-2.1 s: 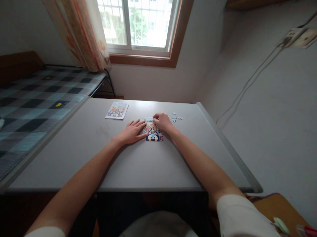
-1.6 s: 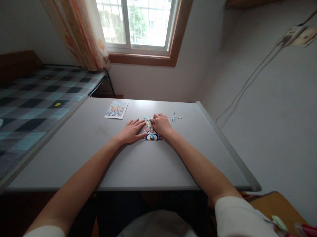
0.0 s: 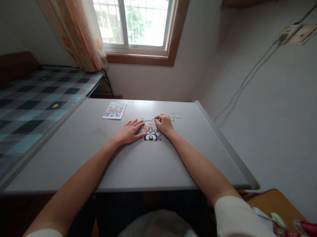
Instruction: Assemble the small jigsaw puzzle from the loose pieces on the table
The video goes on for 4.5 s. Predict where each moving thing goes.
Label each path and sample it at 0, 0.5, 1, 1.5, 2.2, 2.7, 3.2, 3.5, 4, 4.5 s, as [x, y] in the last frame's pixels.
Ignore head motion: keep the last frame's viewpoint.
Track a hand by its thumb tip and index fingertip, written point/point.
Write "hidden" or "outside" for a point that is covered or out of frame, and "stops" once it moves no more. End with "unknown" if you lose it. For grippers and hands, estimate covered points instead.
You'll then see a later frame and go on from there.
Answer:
small pale blue jigsaw piece: [172, 112] [172, 112] [172, 112] [172, 112] [172, 112] [171, 113] [163, 110] [154, 116] [152, 117] [156, 118]
right hand: [158, 120]/[154, 120] [157, 120]/[151, 120] [165, 115]/[159, 112] [185, 115]/[182, 113] [179, 113]/[178, 113] [172, 113]/[173, 113] [163, 111]/[162, 109] [154, 117]/[152, 116] [154, 118]/[151, 117] [156, 118]/[154, 119]

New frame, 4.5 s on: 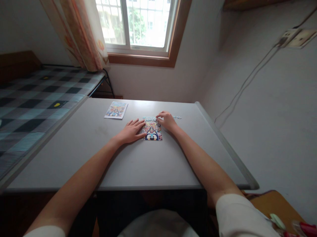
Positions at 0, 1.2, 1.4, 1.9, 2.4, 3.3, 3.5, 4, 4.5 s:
right hand: [157, 118]/[155, 119] [156, 122]/[154, 122] [156, 122]/[153, 122] [157, 121]/[153, 122] [192, 113]/[187, 110] [190, 117]/[186, 115] [189, 116]/[186, 115] [184, 115]/[183, 114] [176, 117]/[174, 115]

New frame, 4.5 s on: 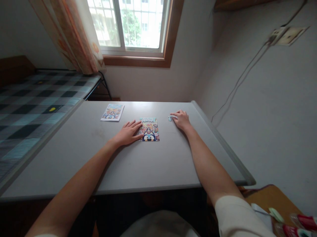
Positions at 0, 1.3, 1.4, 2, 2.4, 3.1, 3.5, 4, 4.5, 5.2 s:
small pale blue jigsaw piece: [170, 117] [174, 108] [168, 106] [145, 120] [145, 121] [145, 120] [144, 121] hidden hidden hidden
right hand: [173, 117]/[170, 115] [174, 106]/[176, 107] [168, 105]/[170, 105] [145, 119]/[145, 119] [144, 120]/[144, 121] [146, 120]/[144, 121] [145, 122]/[143, 125] [158, 119]/[153, 120] [157, 123]/[153, 126] [160, 121]/[156, 121]

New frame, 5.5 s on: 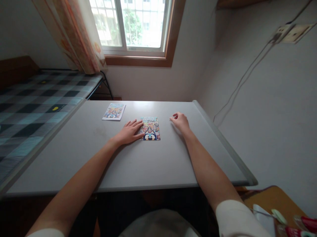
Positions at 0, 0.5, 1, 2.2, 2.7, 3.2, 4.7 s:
small pale blue jigsaw piece: [171, 119] [170, 119] [151, 116] [150, 120] [149, 120] hidden hidden
small pale blue jigsaw piece: [177, 117] [177, 117] [177, 117] [177, 117] [177, 117] [176, 117] [154, 120]
right hand: [171, 118]/[172, 116] [170, 120]/[171, 119] [151, 116]/[151, 115] [150, 120]/[150, 121] [150, 120]/[148, 122] [176, 114]/[175, 112] [153, 121]/[151, 121]

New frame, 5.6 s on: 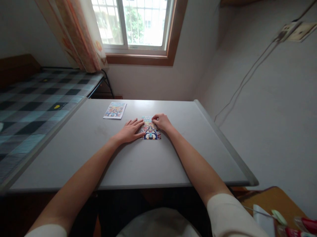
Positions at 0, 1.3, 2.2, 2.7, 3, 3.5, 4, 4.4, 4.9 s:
colorful cartoon jigsaw puzzle: [151, 128] [151, 128] [149, 128] [150, 128] [168, 119] [186, 113] stops
white-bordered reference picture card: [115, 111] [115, 111] [115, 111] [115, 111] [116, 110] [119, 111] [148, 113] [164, 111] [165, 109]
right hand: [153, 120]/[151, 121] [155, 120]/[150, 120] [140, 126]/[145, 117] [138, 128]/[143, 119] [158, 117]/[161, 112] [167, 110]/[169, 105] [145, 123]/[147, 117] [156, 120]/[161, 114] [156, 121]/[161, 112]

